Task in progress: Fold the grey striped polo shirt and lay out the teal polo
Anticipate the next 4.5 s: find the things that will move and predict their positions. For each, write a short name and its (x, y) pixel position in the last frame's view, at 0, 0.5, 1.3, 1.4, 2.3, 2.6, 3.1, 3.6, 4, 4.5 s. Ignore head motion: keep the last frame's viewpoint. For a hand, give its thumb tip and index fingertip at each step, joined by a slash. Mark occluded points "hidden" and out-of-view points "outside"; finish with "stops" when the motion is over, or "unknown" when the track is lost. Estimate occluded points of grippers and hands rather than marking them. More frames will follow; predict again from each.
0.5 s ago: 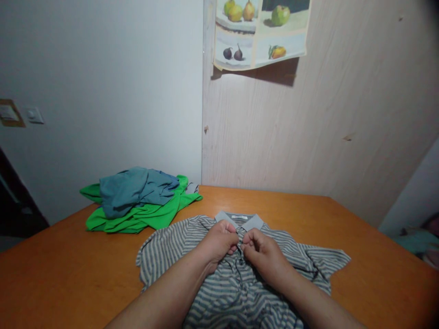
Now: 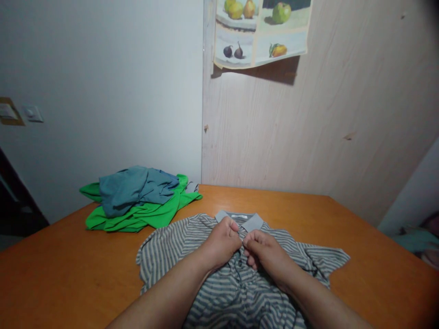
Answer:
grey striped polo shirt: (241, 302) (241, 303) (242, 306) (243, 306) (240, 300) (239, 298) (238, 298) (239, 299) (239, 296) (240, 294)
left hand: (239, 245)/(238, 232) (234, 242)/(236, 239) (241, 263)/(241, 251) (236, 254)/(240, 248) (236, 237)/(235, 243) (233, 242)/(236, 241) (235, 237)/(235, 241) (236, 239)/(237, 241) (238, 235)/(240, 237) (246, 237)/(243, 238)
right hand: (244, 240)/(245, 246) (246, 240)/(249, 249) (251, 252)/(239, 229) (252, 251)/(239, 230) (251, 246)/(243, 242) (250, 246)/(244, 245) (249, 246)/(244, 246) (248, 241)/(243, 243) (249, 237)/(241, 237) (250, 236)/(247, 239)

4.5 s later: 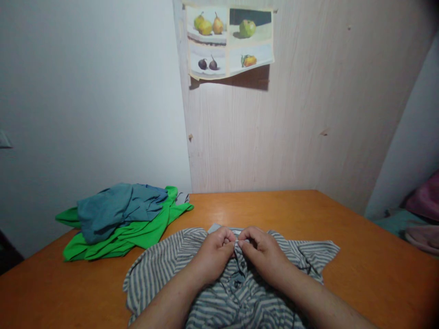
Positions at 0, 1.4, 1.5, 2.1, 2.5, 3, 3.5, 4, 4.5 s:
left hand: (239, 245)/(236, 246) (236, 246)/(234, 246) (236, 246)/(233, 244) (234, 243)/(231, 244) (237, 245)/(233, 246) (234, 254)/(230, 248) (234, 257)/(232, 247) (233, 259)/(231, 247) (236, 255)/(232, 244)
right hand: (242, 243)/(240, 246) (239, 244)/(240, 246) (239, 245)/(240, 246) (239, 245)/(241, 247) (239, 244)/(242, 246) (239, 254)/(238, 250) (241, 256)/(239, 250) (243, 257)/(241, 253) (241, 253)/(241, 250)

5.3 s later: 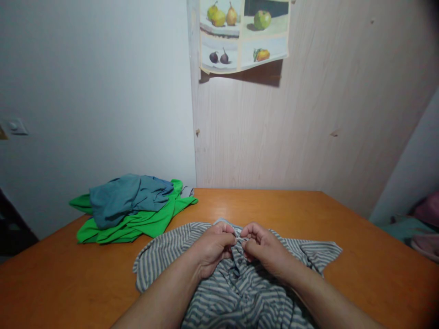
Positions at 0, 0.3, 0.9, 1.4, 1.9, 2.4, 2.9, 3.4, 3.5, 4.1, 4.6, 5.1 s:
grey striped polo shirt: (241, 301) (240, 299) (240, 298) (240, 300) (240, 301) (240, 301) (241, 300) (241, 297) (241, 296) (242, 293) (242, 285) (240, 277)
left hand: (237, 246)/(233, 234) (234, 247)/(233, 235) (233, 243)/(229, 230) (243, 243)/(233, 231) (239, 243)/(240, 235) (224, 228)/(223, 224) (229, 231)/(230, 228) (228, 238)/(227, 231) (225, 239)/(223, 231) (218, 235)/(213, 224) (222, 232)/(217, 221) (222, 228)/(215, 217)
right hand: (243, 244)/(243, 238) (242, 246)/(242, 239) (241, 241)/(243, 248) (242, 238)/(245, 247) (244, 236)/(248, 246) (251, 230)/(250, 234) (246, 233)/(248, 237) (251, 229)/(252, 216) (254, 226)/(256, 214) (268, 235)/(272, 235) (280, 219)/(277, 221) (270, 225)/(270, 214)

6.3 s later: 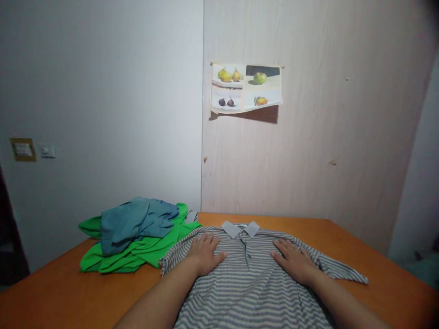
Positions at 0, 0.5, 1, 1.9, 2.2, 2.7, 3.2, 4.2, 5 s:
grey striped polo shirt: (246, 291) (247, 272) (249, 261) (255, 271) (257, 292) (260, 302) (266, 314) (267, 325) (250, 288)
left hand: (227, 255)/(218, 240) (229, 236)/(222, 226) (231, 229)/(225, 220) (208, 240)/(204, 235) (193, 257)/(193, 250) (183, 328)/outside outside outside (172, 263)/(176, 252)
right hand: (272, 254)/(274, 243) (270, 239)/(270, 231) (269, 233)/(269, 225) (315, 266)/(313, 261) (337, 296)/(334, 292) outside outside unknown

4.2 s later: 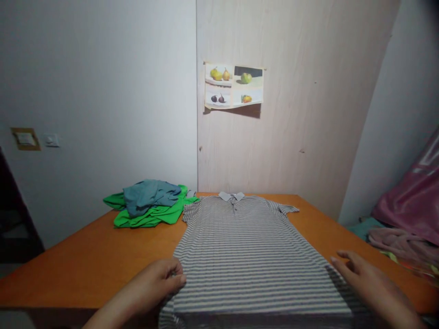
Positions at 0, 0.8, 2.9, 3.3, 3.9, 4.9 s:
grey striped polo shirt: (240, 240) (232, 232) (234, 228) stops
left hand: (184, 279)/(180, 284) (180, 221)/(182, 215) (191, 209)/(188, 210) (186, 197)/(184, 198) (187, 205)/(187, 204) (246, 226)/(243, 217)

